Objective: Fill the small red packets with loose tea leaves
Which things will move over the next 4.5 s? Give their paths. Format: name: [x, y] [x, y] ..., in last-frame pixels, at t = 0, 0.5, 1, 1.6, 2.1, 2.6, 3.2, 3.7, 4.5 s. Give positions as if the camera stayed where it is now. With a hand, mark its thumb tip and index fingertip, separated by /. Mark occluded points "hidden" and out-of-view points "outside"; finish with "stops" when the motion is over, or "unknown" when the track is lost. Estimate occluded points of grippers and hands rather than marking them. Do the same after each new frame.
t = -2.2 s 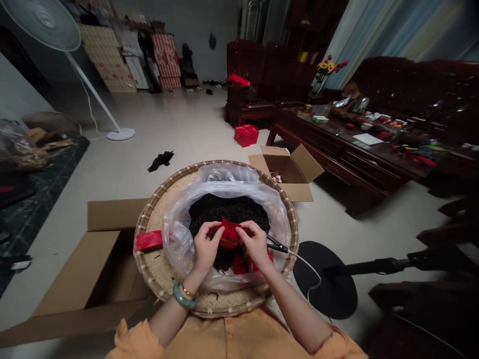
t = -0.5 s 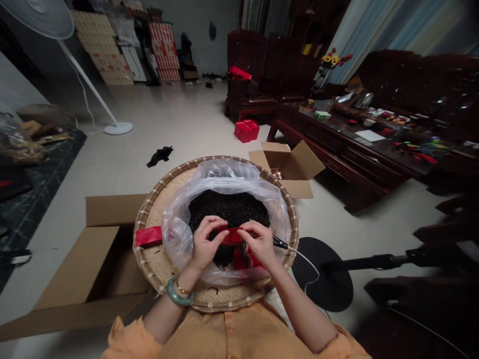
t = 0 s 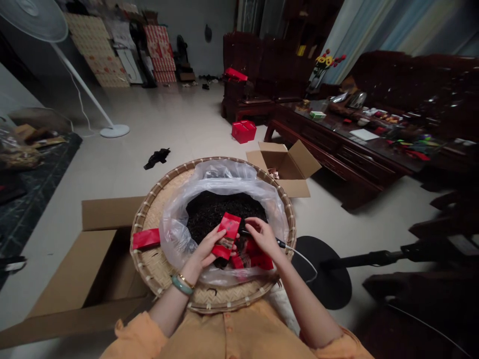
small red tea packet: [226, 236] [223, 234] [226, 243] [226, 243] [225, 245] [218, 243] [197, 230] [136, 283] [136, 283]
black handheld heat sealer: [274, 240] [259, 221] [236, 221] [236, 221] [235, 223] [229, 220] [243, 217] [247, 218] [262, 220]
left hand: [228, 232]/[232, 224] [218, 223]/[233, 227] [222, 228]/[236, 233] [222, 228]/[236, 234] [220, 227]/[236, 232] [213, 224]/[231, 233] [191, 221]/[205, 222] [142, 214]/[141, 208] [250, 265]/[248, 259]
right hand: [247, 227]/[246, 223] [256, 227]/[255, 217] [238, 225]/[234, 221] [238, 226]/[235, 222] [238, 227]/[234, 224] [232, 225]/[230, 220] [246, 220]/[244, 214] [250, 222]/[248, 219] [261, 225]/[261, 221]

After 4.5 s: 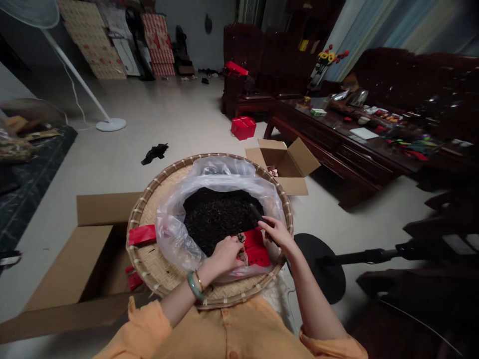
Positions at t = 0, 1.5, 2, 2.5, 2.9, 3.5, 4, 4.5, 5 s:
black handheld heat sealer: [260, 217] [263, 230] stops
small red tea packet: [253, 245] [237, 236] [233, 233] [234, 232] [230, 232] [226, 235] [227, 244] [223, 251] [222, 249]
left hand: [246, 262]/[245, 256] [232, 237]/[230, 237] [227, 236]/[225, 237] [229, 234]/[225, 235] [226, 232]/[224, 234] [222, 236]/[220, 238] [227, 239]/[230, 239] [226, 234]/[230, 238] [224, 229]/[226, 234]
right hand: [259, 222]/[259, 218] [247, 227]/[243, 213] unknown

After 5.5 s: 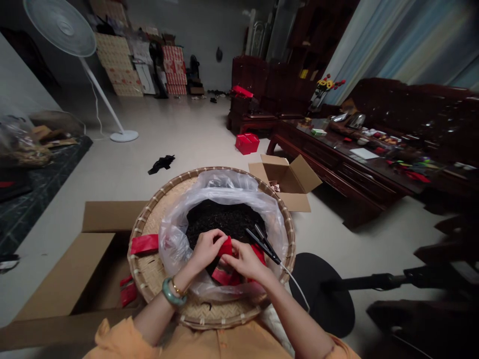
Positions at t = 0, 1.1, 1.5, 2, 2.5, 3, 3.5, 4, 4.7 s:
small red tea packet: [225, 251] [223, 254] [205, 250] [200, 246] [209, 232] [215, 234] [214, 232] [213, 233] hidden
small red tea packet: [222, 273] [214, 270] [225, 264] stops
left hand: [225, 237]/[227, 243] [227, 244]/[234, 247] [203, 231]/[215, 237] [194, 228]/[208, 230] [214, 233]/[210, 223] [221, 237]/[212, 220] stops
right hand: [224, 255]/[224, 253] [225, 245]/[227, 257] [221, 239]/[228, 212] [225, 231]/[223, 219] [235, 214]/[235, 209] [228, 220]/[224, 212] [223, 226]/[214, 210] [226, 224]/[216, 210] [220, 232]/[219, 223]

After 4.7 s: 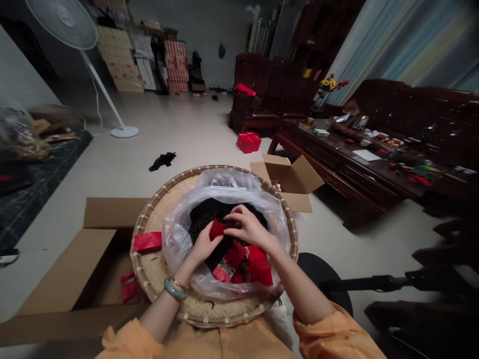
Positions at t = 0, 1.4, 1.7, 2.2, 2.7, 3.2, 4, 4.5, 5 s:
right hand: [225, 231]/[224, 222] [233, 233]/[229, 229] [230, 240]/[225, 230] [229, 240]/[221, 229] [227, 236]/[224, 230] [229, 231]/[232, 221] [232, 235]/[234, 230] [235, 239]/[235, 225] [231, 241]/[233, 229]

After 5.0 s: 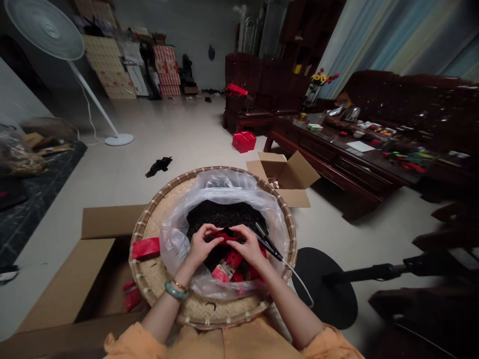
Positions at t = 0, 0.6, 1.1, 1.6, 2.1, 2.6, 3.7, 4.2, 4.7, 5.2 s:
black handheld heat sealer: [268, 242] [268, 242] [268, 242] [268, 242] [268, 242] [268, 242] [254, 229] [258, 233] [236, 237] [233, 238]
small red tea packet: [225, 237] [221, 237] [223, 239] [228, 238] [227, 238] [224, 250] [221, 248] [218, 247] [223, 253] [222, 257]
left hand: [222, 238]/[217, 232] [223, 239]/[216, 234] [221, 239]/[220, 229] [222, 235]/[222, 233] [222, 235]/[222, 236] [225, 231]/[225, 229] [228, 238]/[227, 238] [225, 238]/[225, 237] [232, 247]/[231, 241] [232, 247]/[230, 244]
right hand: [227, 242]/[230, 230] [226, 240]/[225, 236] [229, 241]/[224, 236] [227, 238]/[227, 226] [227, 237]/[227, 234] [227, 231]/[226, 231] [247, 229]/[247, 220] [256, 238]/[259, 225] [236, 247]/[232, 233] [234, 244]/[230, 235]

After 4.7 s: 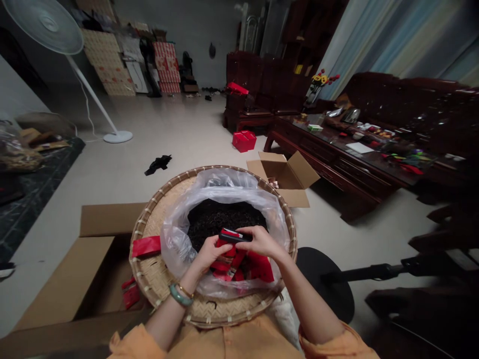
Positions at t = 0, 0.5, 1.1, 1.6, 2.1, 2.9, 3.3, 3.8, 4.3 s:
black handheld heat sealer: [238, 236] [236, 237] [233, 233] [232, 229] [234, 228] [236, 229] [237, 225] [241, 227] [253, 218]
small red tea packet: [225, 251] [224, 256] [221, 256] [220, 249] [223, 249] [223, 249] [223, 245] stops
left hand: [233, 246]/[233, 240] [234, 246]/[231, 242] [224, 227]/[227, 227] [224, 222]/[226, 223] [226, 220]/[227, 222] [229, 222]/[228, 224] [225, 219]/[236, 233] [225, 218]/[235, 236] [223, 220]/[230, 235]
right hand: [238, 246]/[234, 232] [236, 243]/[232, 234] [233, 239]/[230, 231] [231, 233]/[228, 228] [233, 232]/[230, 227] [235, 235]/[230, 228] [236, 231]/[232, 226] [241, 230]/[234, 224] [251, 220]/[245, 220]

